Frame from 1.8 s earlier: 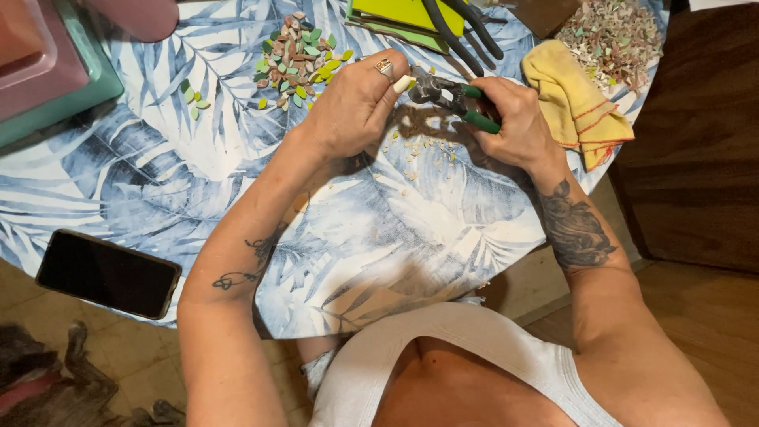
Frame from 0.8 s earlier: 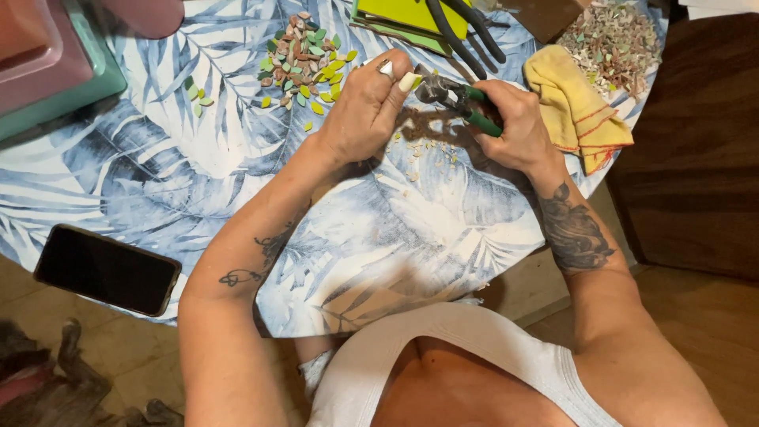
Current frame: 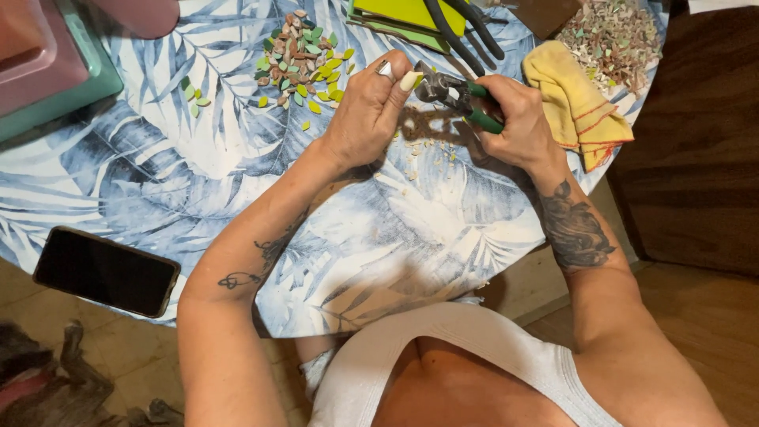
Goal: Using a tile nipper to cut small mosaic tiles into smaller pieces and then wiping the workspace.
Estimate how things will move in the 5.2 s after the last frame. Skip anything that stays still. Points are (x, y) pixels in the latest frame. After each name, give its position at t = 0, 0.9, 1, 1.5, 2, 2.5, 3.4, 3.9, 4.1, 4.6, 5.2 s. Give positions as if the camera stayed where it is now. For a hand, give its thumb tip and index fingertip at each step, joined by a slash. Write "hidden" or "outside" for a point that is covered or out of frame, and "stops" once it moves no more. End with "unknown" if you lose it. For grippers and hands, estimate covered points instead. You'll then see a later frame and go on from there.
lime green leaf-shaped tile piece: (419, 78) (415, 90) (412, 90) (405, 87) (405, 87) (407, 87) (410, 89) stops
left hand: (411, 75)/(400, 95) (412, 85)/(396, 100) (408, 82)/(394, 97) (407, 70)/(393, 88) (406, 71)/(389, 83) (410, 73)/(388, 83) (410, 77)/(391, 87) (406, 78)/(392, 95) (406, 78)/(391, 96) (404, 77)/(390, 92) (397, 90)/(387, 97)
right hand: (485, 120)/(473, 93) (482, 107)/(478, 91) (482, 115)/(473, 95) (478, 120)/(467, 94) (470, 125)/(465, 89) (470, 124)/(466, 93) stops

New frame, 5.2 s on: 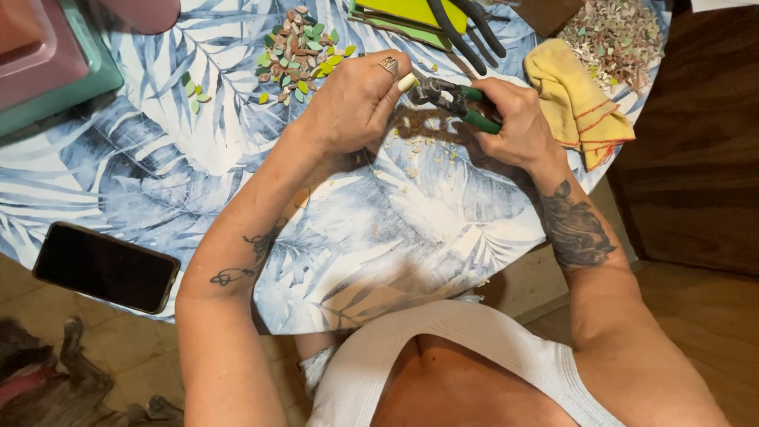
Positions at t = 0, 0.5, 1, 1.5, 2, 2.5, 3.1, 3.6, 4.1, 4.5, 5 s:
left hand: (399, 87)/(389, 94) (400, 88)/(388, 100) (388, 94)/(381, 96) (408, 73)/(398, 85) (403, 84)/(401, 79) (402, 82)/(399, 87) (392, 88)/(394, 87) (404, 80)/(400, 86) (396, 86)/(396, 87) (394, 89)/(391, 90) (391, 93)/(394, 91)
right hand: (477, 118)/(469, 97) (481, 115)/(477, 113) (474, 123)/(465, 93) (480, 113)/(473, 100) (482, 116)/(472, 96) (481, 116)/(472, 94) (478, 115)/(471, 92) (480, 113)/(471, 96) (478, 109)/(473, 101) (481, 121)/(471, 87) (482, 115)/(471, 96)

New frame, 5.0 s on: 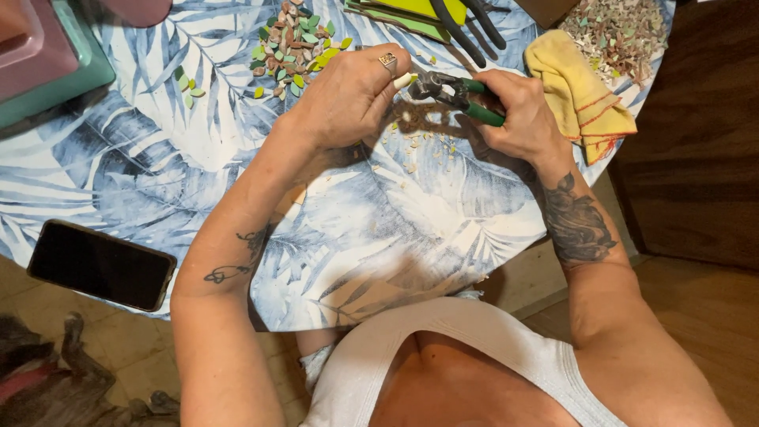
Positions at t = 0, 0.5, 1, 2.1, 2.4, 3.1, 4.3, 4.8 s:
green-handled tile nipper: (455, 93) (456, 94) (454, 92) (467, 71) (467, 71) (463, 74) (475, 69) (466, 81)
lime green leaf-shaped tile piece: (413, 77) (413, 77) (411, 79) (414, 73) (409, 66) (335, 85) hidden hidden
left hand: (388, 88)/(391, 85) (383, 91)/(384, 87) (382, 91)/(384, 84) (406, 78)/(401, 90) (401, 70)/(404, 91) (285, 96)/(275, 104) (422, 34)/(421, 52) (423, 35)/(411, 58)
right hand: (482, 109)/(471, 89) (481, 109)/(472, 101) (478, 111)/(468, 86) (478, 99)/(476, 82) (473, 98)/(476, 84) (472, 102)/(475, 84) (483, 99)/(482, 77) (481, 105)/(479, 75)

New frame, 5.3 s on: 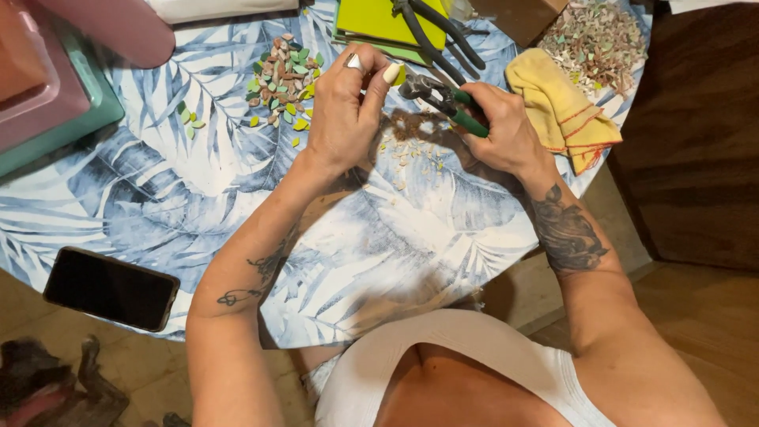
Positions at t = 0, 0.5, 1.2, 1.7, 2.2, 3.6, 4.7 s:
lime green angular tile piece: (400, 76) (399, 79) (395, 82) (395, 88) (395, 95) stops
left hand: (391, 65)/(383, 82) (392, 79)/(383, 96) (388, 81)/(382, 98) (388, 85)/(379, 100) (387, 91)/(377, 105) (377, 97)/(374, 105) (379, 102)/(378, 105)
right hand: (464, 125)/(458, 96) (463, 120)/(459, 106) (460, 125)/(460, 115) (461, 129)/(453, 100) (458, 123)/(456, 115) (463, 131)/(451, 100) (461, 130)/(452, 112)

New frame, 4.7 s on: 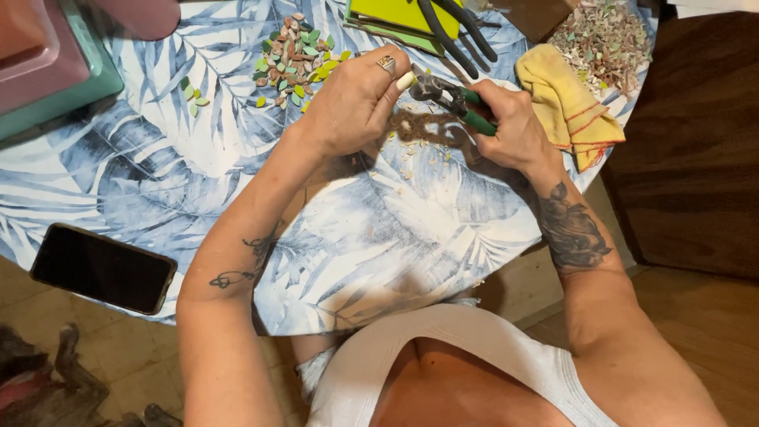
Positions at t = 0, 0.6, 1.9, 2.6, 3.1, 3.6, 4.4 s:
left hand: (396, 86)/(395, 89) (397, 81)/(388, 91) (401, 71)/(389, 85) (408, 65)/(390, 78) (408, 67)/(389, 77) (403, 74)/(384, 87) (406, 75)/(393, 90)

